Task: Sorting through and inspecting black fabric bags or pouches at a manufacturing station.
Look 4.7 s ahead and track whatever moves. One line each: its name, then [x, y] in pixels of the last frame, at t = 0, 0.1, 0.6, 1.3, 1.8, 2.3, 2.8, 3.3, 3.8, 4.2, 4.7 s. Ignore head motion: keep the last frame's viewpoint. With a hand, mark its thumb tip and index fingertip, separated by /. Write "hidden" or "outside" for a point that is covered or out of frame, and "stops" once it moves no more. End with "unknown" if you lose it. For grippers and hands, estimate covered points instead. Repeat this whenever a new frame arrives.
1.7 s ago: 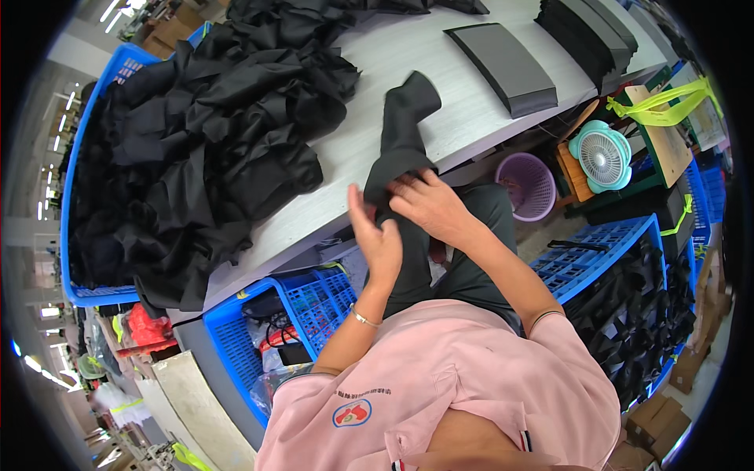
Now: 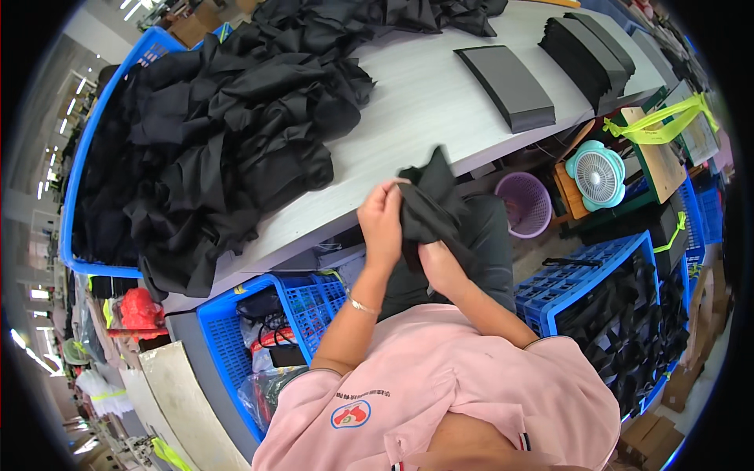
black fabric pouch with strap: [431, 210] [397, 222] [431, 222] [422, 272] [404, 258] [380, 256] [379, 248] [382, 226] [383, 184] [398, 119] [409, 126]
left hand: [401, 194]/[411, 191] [359, 163]/[367, 161] [437, 210]/[431, 205] [414, 254]/[433, 252] [449, 217]/[456, 197] [377, 177]/[377, 173] [396, 219]/[387, 196] [401, 223]/[395, 197] [365, 204]/[373, 188] [377, 189]/[368, 175] [397, 158]/[400, 144]
right hand: [422, 222]/[412, 210] [416, 259]/[406, 249] [453, 218]/[458, 186] [426, 224]/[425, 232] [387, 272]/[389, 274] [413, 223]/[420, 213] [433, 206]/[423, 206] [431, 204]/[440, 174] [462, 175]/[454, 172] [473, 123]/[474, 122] [431, 153]/[427, 141]

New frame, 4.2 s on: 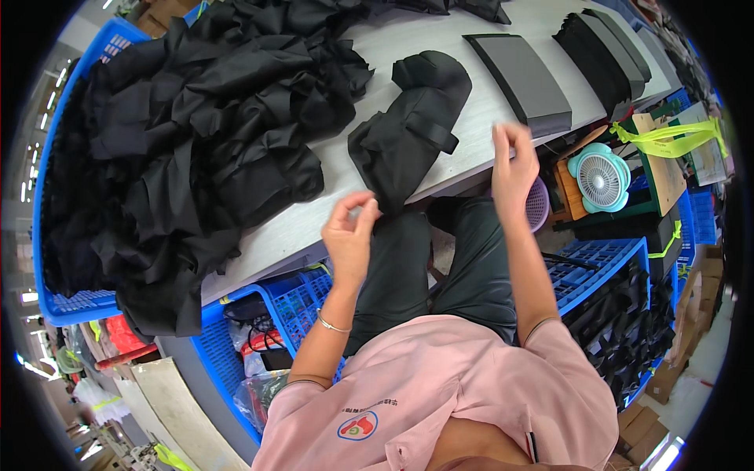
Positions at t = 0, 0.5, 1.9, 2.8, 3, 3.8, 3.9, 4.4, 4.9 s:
black fabric pouch with strap: [408, 127] [425, 143] [415, 98] [420, 97] [420, 97] [408, 99] [412, 92] [442, 139] [468, 184]
dark gray stiffener panel: [523, 80] [523, 80] [523, 80] [431, 180] [434, 213] [444, 211] [443, 203] hidden hidden
left hand: [376, 202]/[364, 185] [402, 172]/[404, 150] [366, 144]/[347, 112] [446, 232]/[449, 178] [444, 252]/[462, 201] [399, 154]/[390, 128] [398, 152]/[404, 119] [445, 232]/[458, 204] [445, 242]/[436, 201]
right hand: [492, 132]/[492, 129] [441, 165]/[436, 148] [469, 136]/[477, 109] [480, 249]/[484, 245] [469, 279]/[469, 276] [464, 244]/[468, 217] [463, 235]/[466, 206] [451, 192]/[454, 171] [481, 197]/[464, 181]

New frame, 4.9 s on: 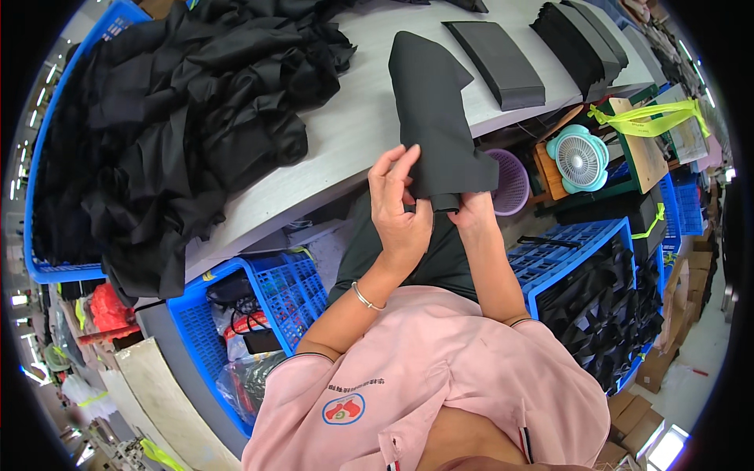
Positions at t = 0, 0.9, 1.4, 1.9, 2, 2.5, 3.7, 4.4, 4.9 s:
black fabric pouch with strap: [436, 120] [427, 119] [412, 109] [421, 110] [420, 117] [418, 133] [394, 238] [439, 220] [519, 226]
dark gray stiffener panel: hidden hidden hidden hidden hidden hidden [390, 176] [417, 162] [497, 177]
left hand: [421, 194]/[410, 149] [409, 195]/[402, 154] [384, 187]/[390, 174] [420, 203]/[421, 218] [417, 204]/[423, 214] [383, 207]/[380, 190] [378, 225]/[377, 209] [408, 217]/[401, 201] [464, 222]/[462, 205]
right hand: [455, 152]/[439, 141] [441, 149]/[430, 141] [406, 176]/[405, 168] [404, 185]/[403, 172] [406, 196]/[405, 183] [398, 206]/[399, 189] [417, 208]/[417, 200] [441, 201]/[446, 198] [495, 218]/[496, 210]

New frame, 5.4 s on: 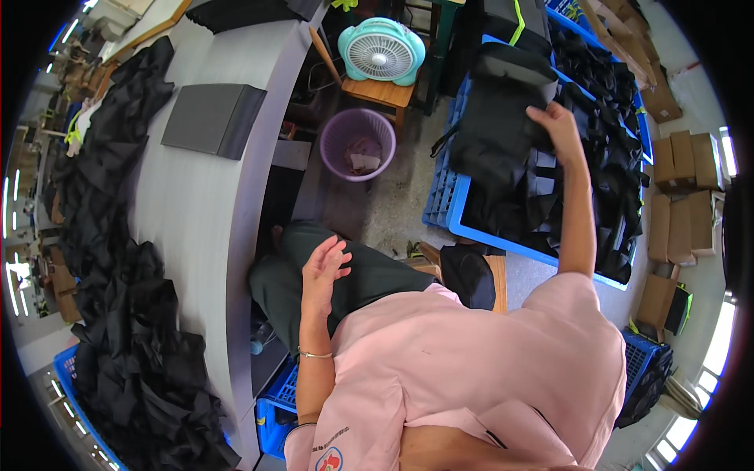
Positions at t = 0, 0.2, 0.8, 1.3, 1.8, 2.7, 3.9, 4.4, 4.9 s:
black fabric pouch with strap: [501, 118] [522, 107] [484, 103] [326, 247] [325, 258] [324, 252] [526, 105] hidden hidden
dark gray stiffener panel: [516, 75] [491, 86] [387, 138] [292, 199] [300, 214] hidden hidden hidden hidden
black fabric pouch: [141, 264] [141, 264] [141, 264] [141, 264] [141, 264] [141, 264] [141, 264] [141, 264] [183, 293]
left hand: [339, 252]/[336, 238] [334, 258]/[333, 248] [328, 244]/[343, 236] [306, 256]/[309, 244] [311, 274]/[314, 260] [319, 270]/[317, 266] [300, 271]/[303, 258] [190, 300]/[181, 298] [193, 310]/[184, 309]
right hand: [530, 112]/[535, 114] [539, 92]/[559, 83] [499, 142]/[494, 135] [390, 218]/[385, 205] [341, 245]/[332, 232] [349, 162]/[348, 169] [548, 109]/[554, 102] [367, 206]/[353, 190] [259, 294]/[237, 268]

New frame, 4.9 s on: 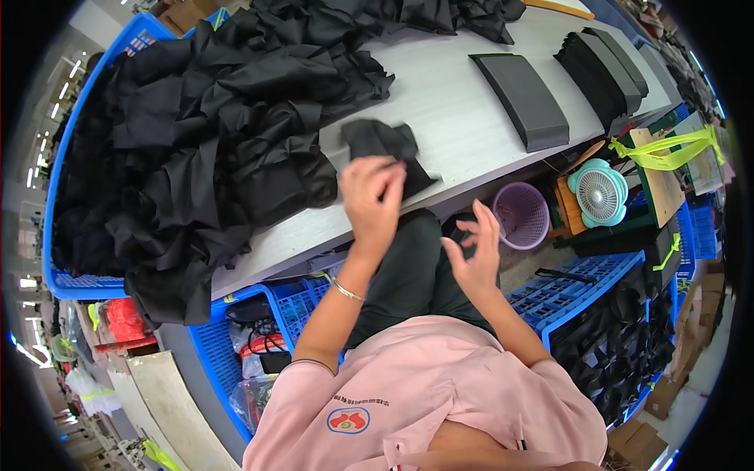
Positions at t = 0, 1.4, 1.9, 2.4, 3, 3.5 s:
black fabric pouch: [384, 151] [460, 227] [459, 223] [486, 230] [462, 218] [433, 230]
left hand: [397, 177]/[396, 167] [492, 290]/[501, 278] [496, 301]/[495, 266] [466, 235]/[431, 190] [433, 197]/[438, 200] [387, 172]/[395, 176]
right hand: [452, 237]/[474, 206] [467, 231]/[464, 215] [461, 233]/[456, 216] [460, 224]/[457, 210] [441, 213]/[440, 192] [478, 277]/[459, 261]

